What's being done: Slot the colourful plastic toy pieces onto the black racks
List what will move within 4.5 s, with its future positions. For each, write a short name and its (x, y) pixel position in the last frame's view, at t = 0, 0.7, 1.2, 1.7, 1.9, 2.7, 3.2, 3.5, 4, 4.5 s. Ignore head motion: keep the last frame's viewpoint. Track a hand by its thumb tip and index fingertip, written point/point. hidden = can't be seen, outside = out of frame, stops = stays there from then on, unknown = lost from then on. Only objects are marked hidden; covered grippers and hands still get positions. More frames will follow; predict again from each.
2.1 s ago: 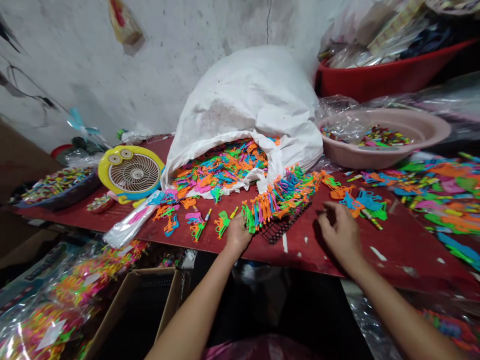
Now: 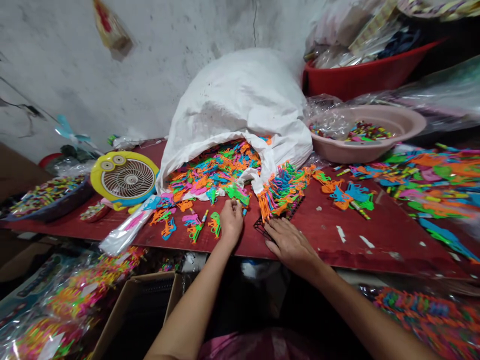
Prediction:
orange plastic toy gun: (264, 207) (251, 194) (252, 206) (233, 193) (226, 204) (213, 208) stops
left hand: (241, 205)/(238, 203) (251, 201)/(252, 199) (265, 217)/(267, 210) (247, 198)/(248, 203) (255, 209)/(252, 214) (263, 204)/(265, 204) (235, 214)/(230, 210) (269, 241)/(268, 227) (278, 249)/(276, 236) (276, 227)/(271, 217)
right hand: (268, 241)/(262, 226) (268, 241)/(262, 226) (268, 240)/(262, 224) (268, 240)/(262, 224) (268, 240)/(262, 224) (269, 240)/(261, 224) (271, 244)/(261, 228) (302, 235)/(298, 228) (292, 220)/(298, 224) (289, 220)/(296, 225)

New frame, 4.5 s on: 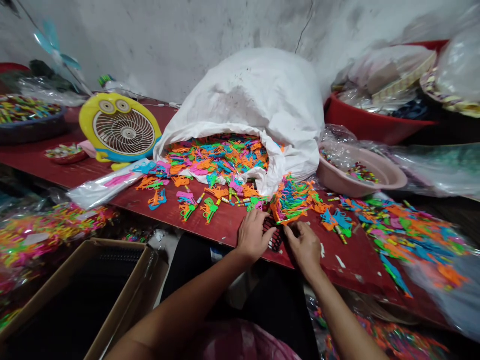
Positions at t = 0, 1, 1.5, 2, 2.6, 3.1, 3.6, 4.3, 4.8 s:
black rack loaded with colourful toy pieces: (288, 208) (280, 203) (290, 215) (290, 218) (290, 217) (282, 215) (270, 207) (277, 210) (282, 210)
bunch of orange and blue toy guns: (329, 220) (329, 220) (329, 220) (329, 220) (329, 220) (329, 220) (329, 220) (329, 220) (341, 221)
left hand: (274, 227)/(271, 217) (258, 224)/(252, 212) (276, 252)/(272, 243) (273, 240)/(274, 233) (266, 235)/(274, 231) (274, 244)/(274, 239) (287, 244)/(283, 235) (275, 234)/(276, 233) (272, 227)/(274, 228)
right hand: (286, 225)/(288, 230) (288, 231)/(283, 229) (293, 229)/(296, 231) (308, 240)/(303, 234) (305, 244)/(292, 235) (305, 241)/(290, 231) (294, 225)/(286, 221) (336, 232)/(336, 233) (350, 237)/(349, 231)

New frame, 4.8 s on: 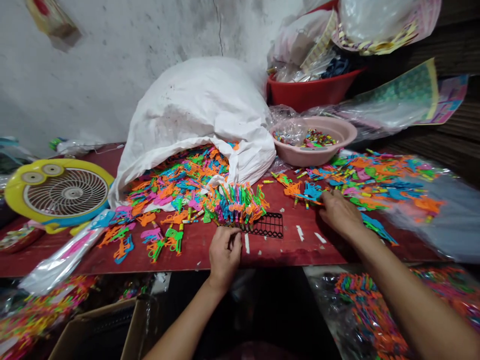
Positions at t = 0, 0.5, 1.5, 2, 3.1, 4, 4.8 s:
bunch of orange and blue toy guns: (312, 195) (313, 198) (279, 220) (288, 211) (273, 216) (265, 207) hidden
left hand: (238, 234)/(242, 232) (235, 231)/(236, 227) (256, 215)/(247, 204) (247, 216)/(247, 201) (249, 216)/(246, 204) (258, 207)/(259, 205) (259, 212)/(257, 203)
right hand: (323, 208)/(321, 202) (303, 210)/(304, 209) (266, 228)/(265, 223) (276, 227)/(278, 228) (260, 228)/(258, 227) (260, 225)/(264, 230) (255, 225)/(255, 222)

